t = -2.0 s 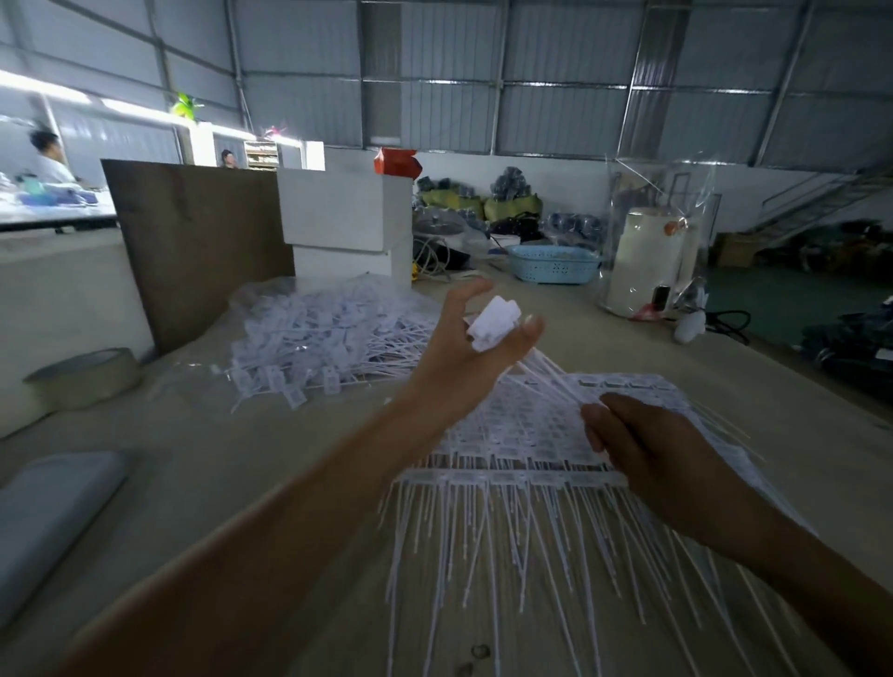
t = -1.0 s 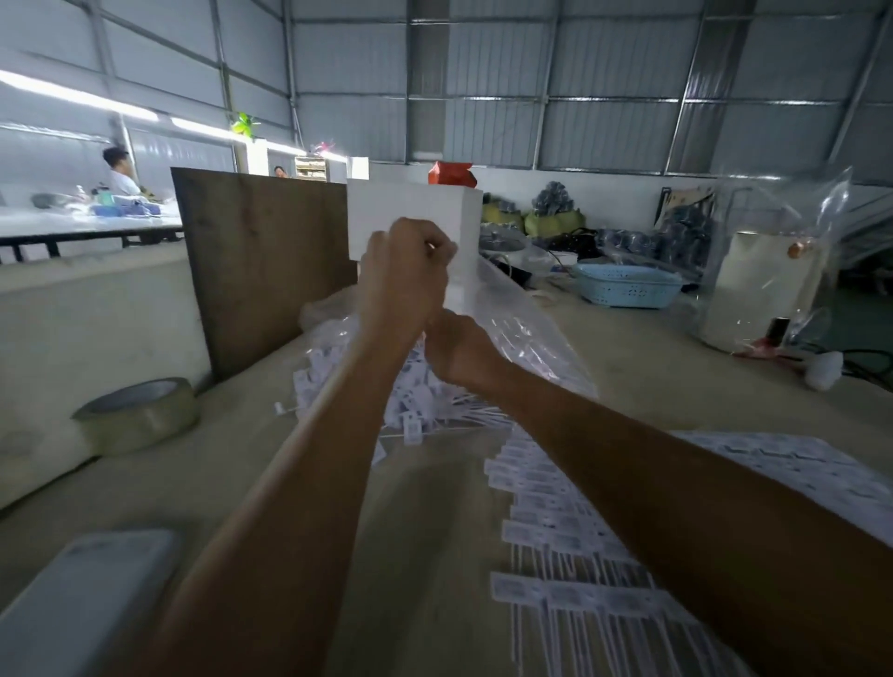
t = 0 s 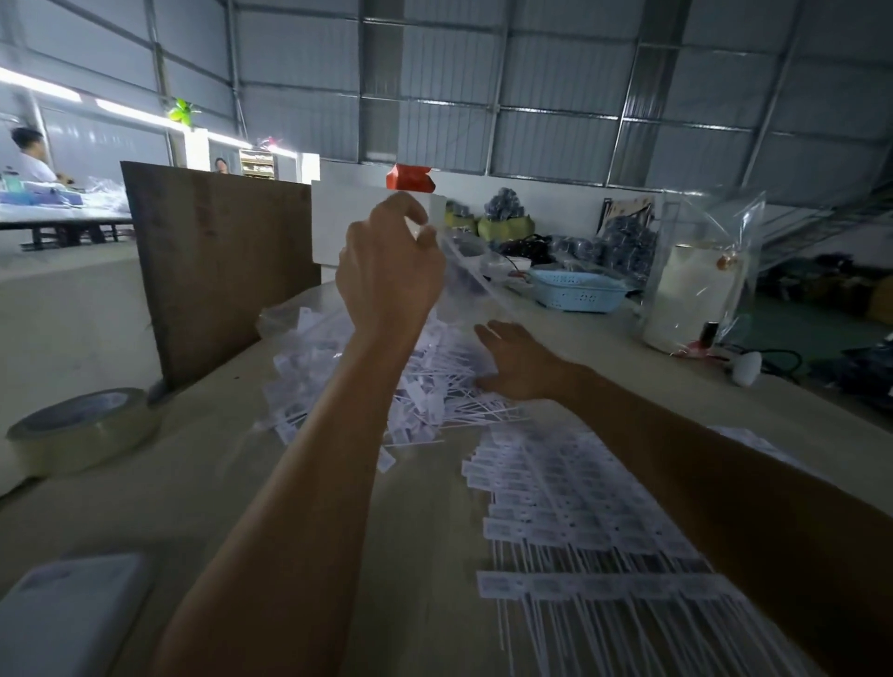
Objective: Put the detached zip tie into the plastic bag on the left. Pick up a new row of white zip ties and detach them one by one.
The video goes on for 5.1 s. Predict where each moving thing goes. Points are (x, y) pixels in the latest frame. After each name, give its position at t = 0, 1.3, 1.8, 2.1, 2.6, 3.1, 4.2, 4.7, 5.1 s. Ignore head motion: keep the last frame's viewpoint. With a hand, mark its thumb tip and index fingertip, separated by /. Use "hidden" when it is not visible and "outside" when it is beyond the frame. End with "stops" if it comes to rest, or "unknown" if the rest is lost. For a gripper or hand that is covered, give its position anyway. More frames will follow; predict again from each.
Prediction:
clear plastic bag of zip ties: (426, 360) (423, 354) (435, 332) (427, 352) (424, 346) (416, 335) (373, 346) (396, 348) (511, 363)
left hand: (427, 218)/(423, 210) (435, 215)/(412, 186) (438, 195)/(430, 150) (449, 241)/(404, 190) (360, 214)/(319, 171) (413, 262)/(383, 259) (361, 351)/(365, 313) (275, 213)/(271, 215) (659, 353)/(686, 347)
right hand: (471, 380)/(480, 325) (455, 375)/(462, 385) (441, 394)/(416, 369) (424, 224)/(423, 239) (437, 443)/(442, 444) (404, 247)/(415, 243) (438, 367)/(433, 309) (486, 513)/(450, 464) (742, 471)/(716, 459)

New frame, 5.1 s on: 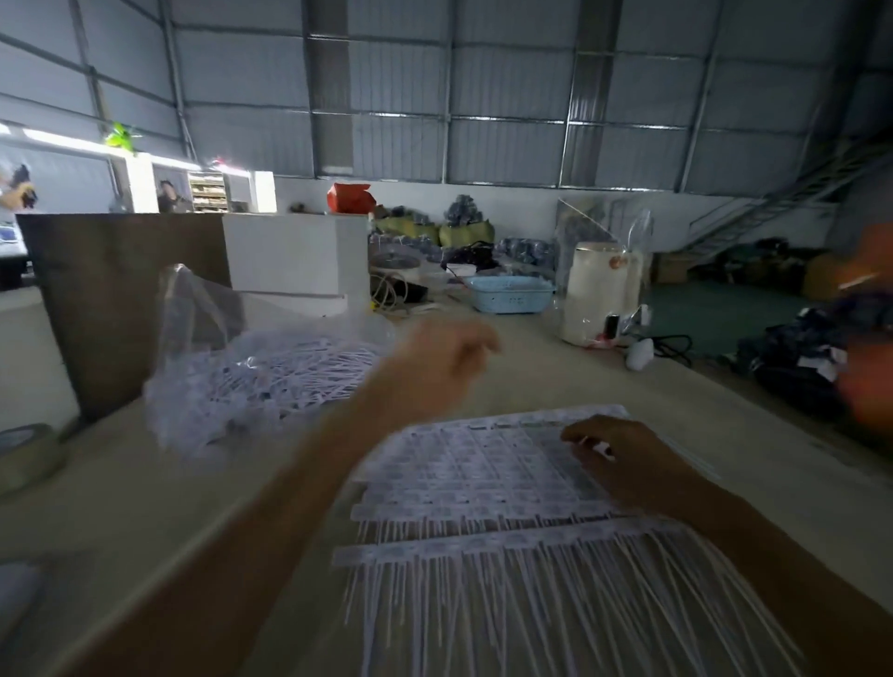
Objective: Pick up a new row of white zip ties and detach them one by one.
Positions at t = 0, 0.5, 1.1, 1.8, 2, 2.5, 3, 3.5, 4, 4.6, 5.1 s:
row of joined white zip ties: (516, 419) (556, 412) (562, 312) (544, 264) (547, 294) (524, 280) (488, 356) (491, 400) (459, 483) (503, 478) (513, 471)
left hand: (480, 354)/(503, 347) (497, 414)/(485, 401) (539, 279)/(549, 265) (513, 218)/(530, 199) (520, 275)/(540, 250) (477, 249)/(488, 216) (453, 336)/(464, 305) (406, 381)/(439, 358) (582, 485)/(571, 436) (607, 439)/(583, 452) (609, 432)/(606, 459)
right hand: (577, 444)/(562, 437) (625, 424)/(611, 422) (720, 367)/(703, 369) (660, 406)/(644, 400) (645, 394)/(630, 400) (654, 442)/(637, 428) (590, 416)/(556, 416) (631, 425)/(615, 418) (608, 465)/(602, 477) (639, 429)/(637, 441) (652, 423)/(645, 432)

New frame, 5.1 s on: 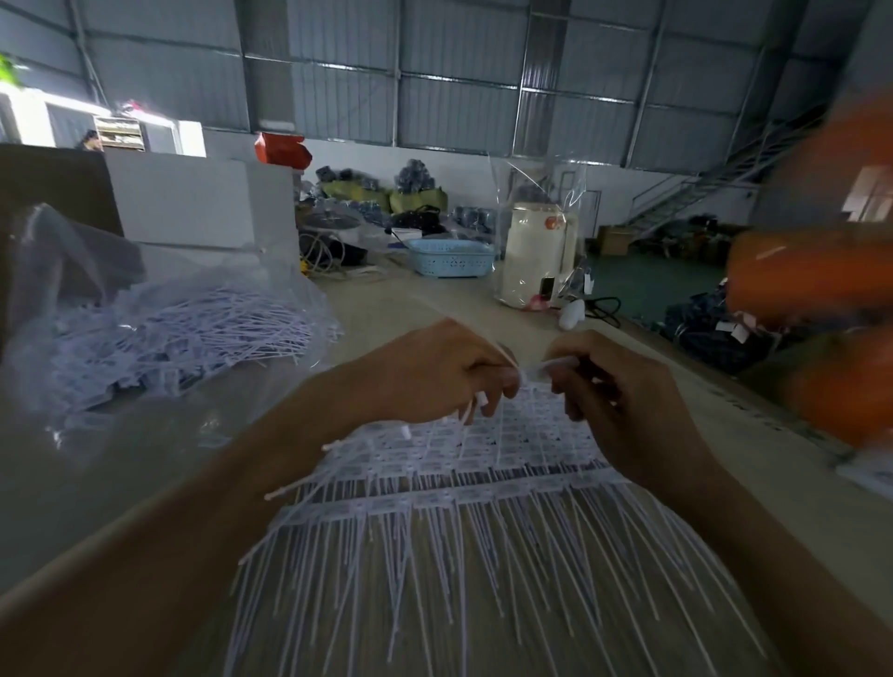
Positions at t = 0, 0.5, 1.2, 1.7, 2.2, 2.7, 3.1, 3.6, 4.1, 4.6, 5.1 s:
row of joined white zip ties: (419, 419) (431, 420) (438, 406) (444, 410) (446, 406) (449, 406) (445, 410) (439, 407) (429, 378) (445, 401) (426, 394)
small bunch of single white zip ties: hidden (580, 358) hidden hidden hidden hidden hidden (560, 354) (567, 318) hidden hidden
left hand: (515, 376)/(511, 402) (524, 405)/(517, 395) (509, 409)/(514, 364) (503, 397)/(494, 369) (511, 393)/(506, 368) (508, 384)/(503, 372) (488, 369)/(499, 380) (512, 395)/(512, 379) (507, 363)/(507, 333) (538, 408)/(528, 357) (457, 388)/(466, 381)
right hand: (553, 363)/(547, 372) (575, 355)/(565, 352) (546, 363)/(535, 389) (537, 366)/(527, 391) (543, 365)/(527, 351) (540, 367)/(526, 367) (538, 368)/(524, 369) (563, 350)/(548, 355) (598, 330)/(560, 335) (538, 361)/(520, 394) (528, 372)/(513, 397)

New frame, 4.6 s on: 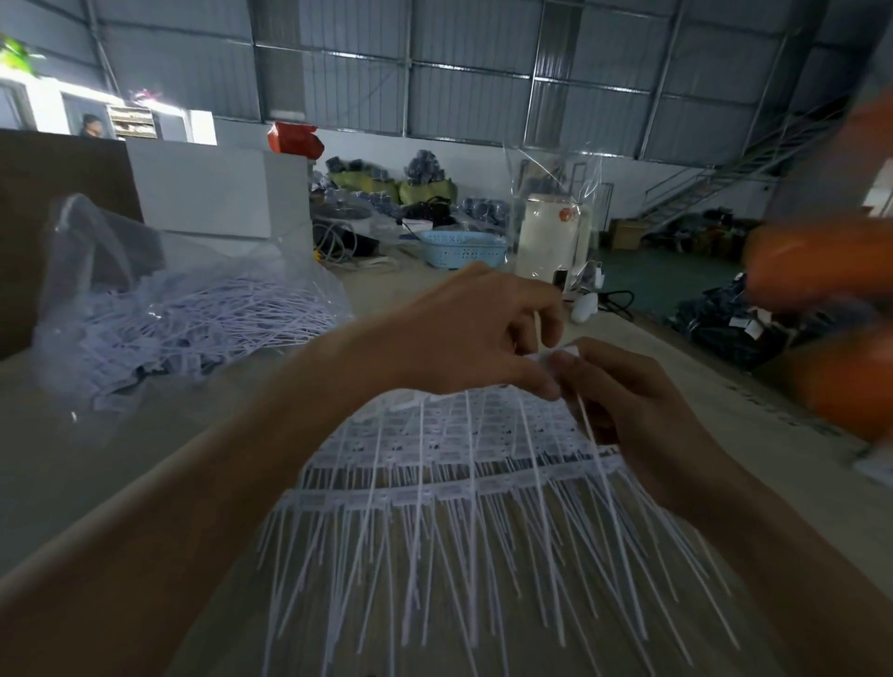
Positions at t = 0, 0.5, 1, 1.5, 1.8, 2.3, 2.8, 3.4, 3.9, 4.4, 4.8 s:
row of joined white zip ties: (467, 388) (449, 381) (488, 340) (487, 333) (497, 336) (482, 361) (495, 371) (501, 355) (498, 315) (489, 310) (486, 314)
small bunch of single white zip ties: hidden hidden hidden (622, 324) (618, 320) (612, 313) (615, 310) (593, 324) (619, 311) (645, 297) (649, 295)
left hand: (561, 396)/(551, 346) (479, 376)/(487, 370) (539, 312)/(552, 303) (563, 319)/(560, 290) (568, 326)/(543, 313) (569, 324)/(504, 354) (584, 352)/(565, 342) (598, 355)/(573, 330) (548, 314)/(573, 275) (537, 305)/(568, 288) (538, 307)/(569, 294)
right hand: (561, 350)/(542, 382) (550, 361)/(535, 386) (606, 318)/(603, 352) (612, 319)/(578, 344) (606, 323)/(582, 335) (600, 328)/(582, 329) (618, 319)/(603, 324) (582, 337)/(566, 373) (613, 320)/(596, 346) (602, 330)/(592, 333) (598, 330)/(596, 338)

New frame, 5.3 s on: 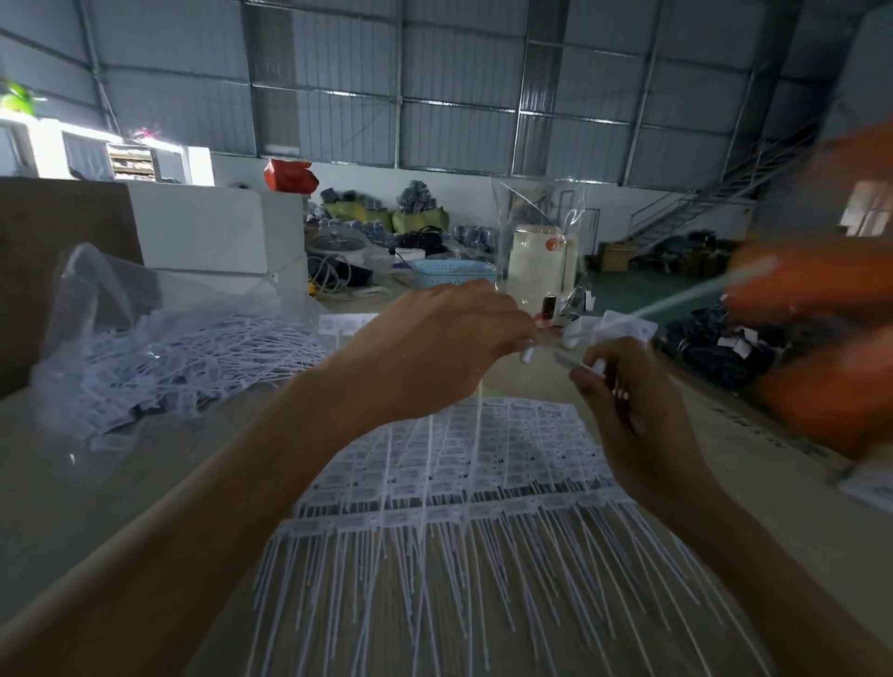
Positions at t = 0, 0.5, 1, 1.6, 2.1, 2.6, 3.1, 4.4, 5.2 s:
row of joined white zip ties: (446, 349) (454, 349) (420, 340) (410, 327) (403, 330) (394, 341) (384, 356) (440, 334) (441, 343)
small bunch of single white zip ties: (617, 332) (588, 351) (579, 391) (580, 368) (589, 358) (575, 358) (582, 369) (620, 350) (614, 367)
left hand: (518, 336)/(527, 339) (539, 351)/(544, 338) (536, 362)/(562, 355) (523, 353)/(538, 336) (620, 410)/(553, 391) (616, 388)/(549, 396) (557, 383)/(543, 374) (582, 346)/(558, 312) (552, 358)/(566, 336)
right hand: (572, 367)/(590, 383) (588, 358)/(566, 370) (578, 357)/(537, 372) (558, 382)/(549, 387) (560, 391)/(563, 355) (541, 405)/(587, 304) (534, 412)/(548, 361) (568, 369)/(559, 419) (538, 402)/(519, 425)

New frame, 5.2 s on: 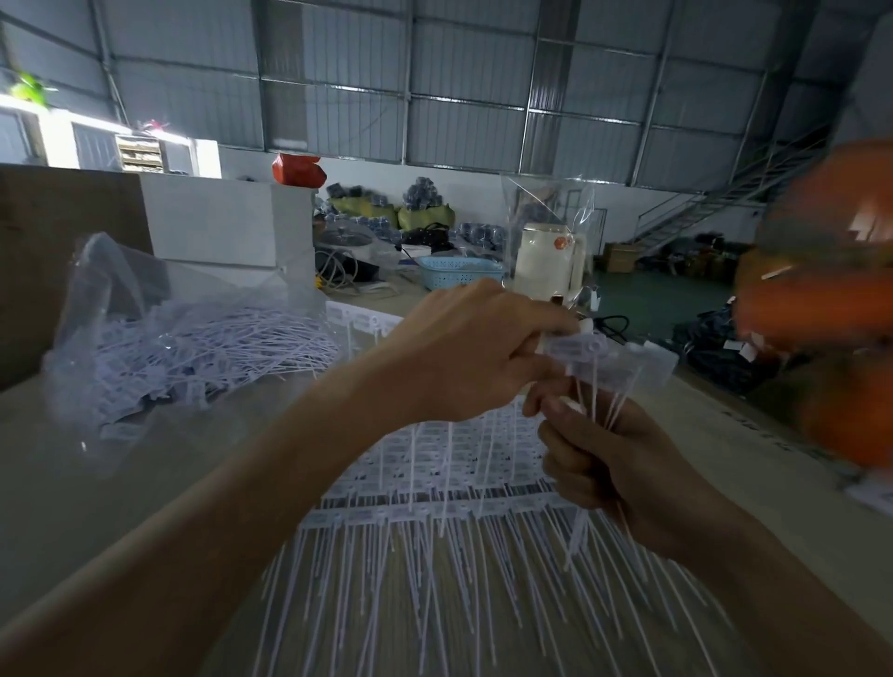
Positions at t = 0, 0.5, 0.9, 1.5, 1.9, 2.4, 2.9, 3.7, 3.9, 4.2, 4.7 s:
row of joined white zip ties: (453, 338) (416, 347) (515, 320) (499, 333) (503, 336) (446, 280) (493, 344) (526, 359) (529, 359) (534, 361) (523, 348)
small bunch of single white zip ties: (628, 366) (621, 379) (662, 347) (684, 339) (671, 340) (635, 340) (661, 332) (640, 343) (629, 347) (628, 349) (613, 352)
left hand: (566, 355)/(580, 333) (635, 314)/(624, 269) (536, 336)/(552, 294) (549, 349)/(569, 317) (557, 345)/(565, 324) (502, 315)/(552, 312) (564, 381)/(605, 304) (533, 351)/(552, 330) (531, 351)/(550, 335) (534, 348)/(550, 339) (528, 355)/(541, 326)
right hand: (551, 399)/(531, 422) (531, 395)/(533, 443) (604, 359)/(564, 387) (613, 349)/(601, 391) (618, 351)/(597, 391) (608, 354)/(617, 415) (597, 363)/(581, 402) (591, 368)/(596, 421) (590, 370)/(600, 422) (583, 379)/(587, 420) (576, 383)/(591, 425)

